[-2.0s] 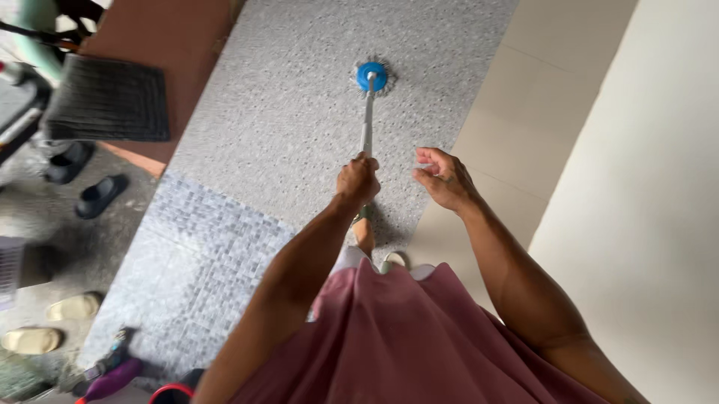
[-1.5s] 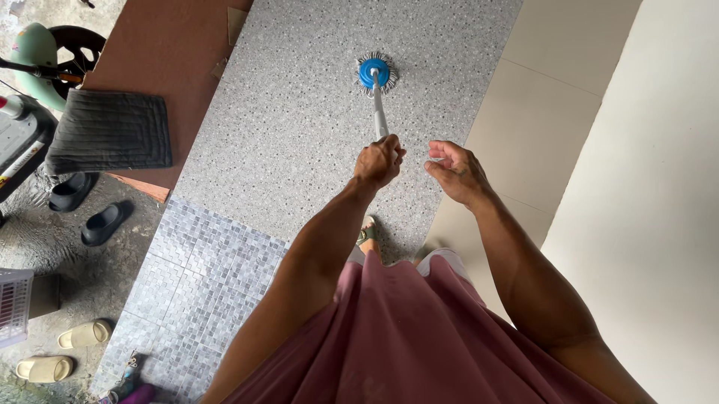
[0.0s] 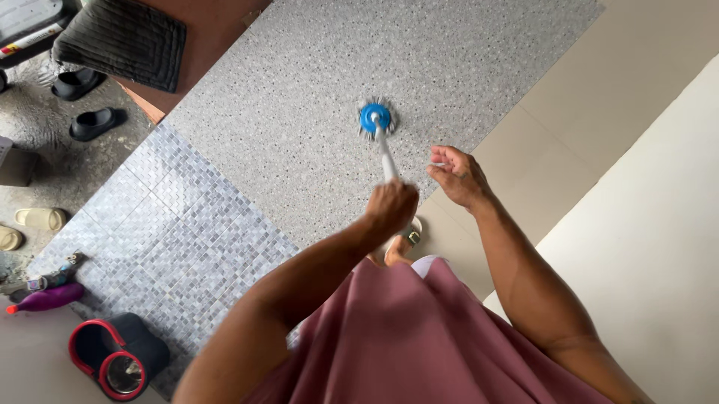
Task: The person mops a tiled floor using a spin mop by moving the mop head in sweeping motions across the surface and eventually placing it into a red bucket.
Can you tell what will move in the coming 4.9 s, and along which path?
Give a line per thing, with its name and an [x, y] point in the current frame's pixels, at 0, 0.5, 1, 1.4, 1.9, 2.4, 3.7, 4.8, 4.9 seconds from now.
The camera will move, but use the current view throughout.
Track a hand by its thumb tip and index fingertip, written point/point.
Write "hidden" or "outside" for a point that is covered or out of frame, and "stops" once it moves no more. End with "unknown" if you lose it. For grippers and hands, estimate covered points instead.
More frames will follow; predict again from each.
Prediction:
spin mop with blue head: [382, 139] [391, 143] [430, 135] [424, 109] [410, 80] [402, 65] [442, 48] [459, 42] [445, 26]
left hand: [406, 199]/[403, 200] [413, 207]/[409, 200] [467, 180]/[463, 180] [456, 155]/[455, 156] [443, 135]/[441, 134] [432, 124]/[429, 125] [491, 74]/[485, 75] [497, 77]/[489, 81] [476, 69]/[467, 72]
right hand: [429, 167]/[433, 148] [431, 155]/[430, 135] [459, 110]/[452, 90] [472, 113]/[463, 94] [454, 89]/[445, 72] [448, 66]/[440, 48] [480, 19]/[465, 7] [494, 19]/[479, 7] [497, 18]/[481, 5]

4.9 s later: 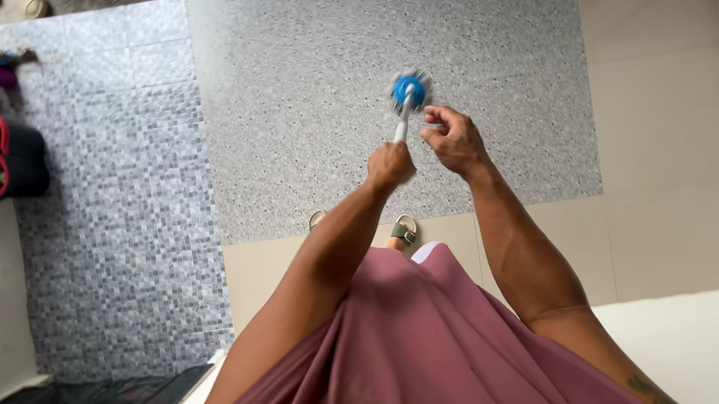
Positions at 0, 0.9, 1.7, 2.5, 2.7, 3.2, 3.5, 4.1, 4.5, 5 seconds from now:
spin mop with blue head: [406, 108] [438, 98] [416, 16] outside outside outside [501, 13] [521, 23] [564, 10] outside
left hand: [404, 162]/[400, 158] [445, 149]/[430, 139] [431, 89]/[422, 79] [441, 51]/[442, 32] [450, 52]/[449, 32] [474, 52]/[471, 35] [493, 62]/[490, 42] [510, 69]/[511, 50] [532, 76]/[530, 58] [592, 71]/[582, 55]
right hand: [428, 136]/[432, 114] [482, 165]/[475, 148] [444, 92]/[452, 74] [463, 53]/[473, 40] [478, 38]/[484, 25] [499, 57]/[502, 44] [532, 76]/[531, 63] [535, 85]/[537, 76] [579, 83]/[582, 74] [645, 71]/[648, 60]

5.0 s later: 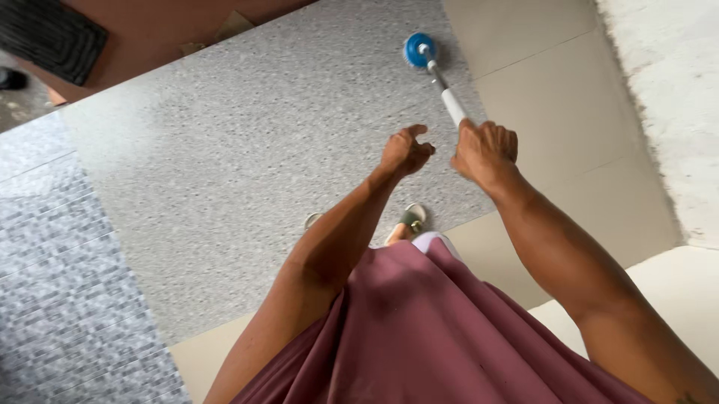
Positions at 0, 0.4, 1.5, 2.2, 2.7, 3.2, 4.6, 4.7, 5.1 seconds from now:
spin mop with blue head: [436, 74] [463, 77] outside [440, 8] [399, 82] [386, 164] [357, 215] [356, 218] [415, 241]
left hand: [431, 148]/[423, 128] [470, 130]/[460, 111] [463, 54]/[454, 37] [468, 87]/[451, 75] [443, 122]/[426, 109] [410, 169]/[392, 160] [425, 218]/[402, 210] [425, 222]/[403, 217] [437, 227]/[413, 223]
right hand: [468, 152]/[471, 137] [507, 148]/[506, 127] [484, 44]/[483, 33] [489, 67]/[480, 52] [482, 111]/[464, 103] [475, 163]/[456, 158] [447, 190]/[424, 184] [436, 197]/[416, 191] [490, 192]/[473, 186]

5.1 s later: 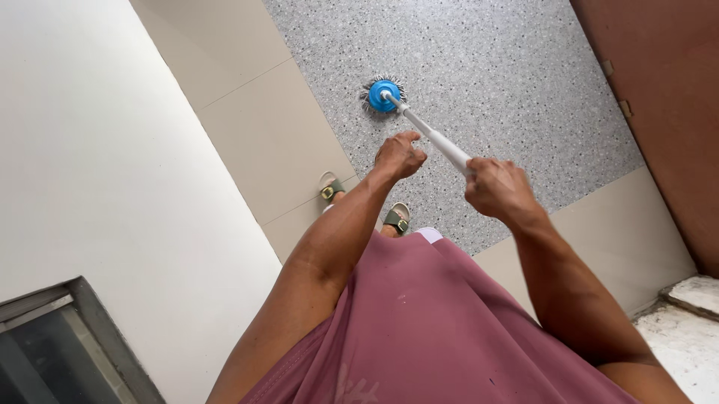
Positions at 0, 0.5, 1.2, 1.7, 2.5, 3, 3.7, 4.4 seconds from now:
spin mop with blue head: [413, 118] [360, 79] [312, 96] [298, 100] [250, 139] [193, 91] [150, 70] outside
left hand: [418, 155]/[415, 136] [368, 134]/[364, 117] [332, 123]/[331, 108] [326, 142]/[320, 128] [291, 164]/[283, 151] [232, 129]/[228, 115] [210, 98]/[206, 89] [160, 23]/[156, 23]
right hand: [476, 180]/[475, 169] [407, 153]/[407, 145] [371, 152]/[374, 143] [371, 165]/[365, 148] [331, 185]/[328, 173] [264, 141]/[261, 130] [226, 119]/[230, 110] [176, 21]/[181, 16]

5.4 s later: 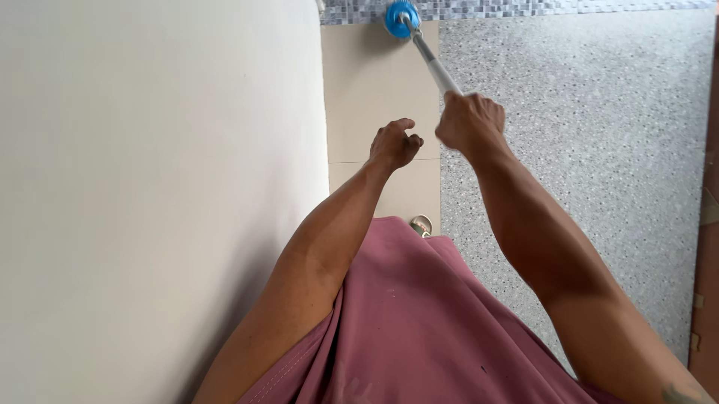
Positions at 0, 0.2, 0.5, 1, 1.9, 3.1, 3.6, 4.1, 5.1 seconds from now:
spin mop with blue head: [426, 53] [431, 93] [441, 57] [450, 42] outside outside outside outside outside
left hand: [417, 140]/[410, 125] [427, 140]/[418, 125] [425, 131]/[420, 116] [456, 95]/[452, 78] outside outside outside outside outside
right hand: [453, 123]/[456, 108] [465, 156]/[467, 138] [461, 141]/[467, 120] [478, 125]/[484, 106] [489, 5]/outside outside outside outside outside

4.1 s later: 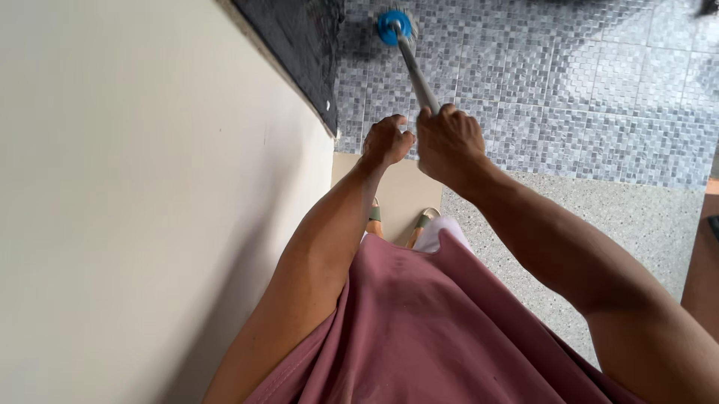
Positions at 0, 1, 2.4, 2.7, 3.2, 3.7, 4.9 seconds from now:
spin mop with blue head: [410, 62] outside outside [488, 20] outside outside outside
left hand: [409, 135]/[401, 118] [439, 19]/[424, 12] [453, 63]/[445, 52] [473, 72]/[468, 59] [516, 31]/[509, 20] [553, 7]/outside outside
right hand: [437, 145]/[439, 121] outside [483, 75]/[484, 59] [495, 110]/[500, 91] [535, 66]/[534, 48] [564, 40]/[565, 31] [580, 39]/[582, 42]

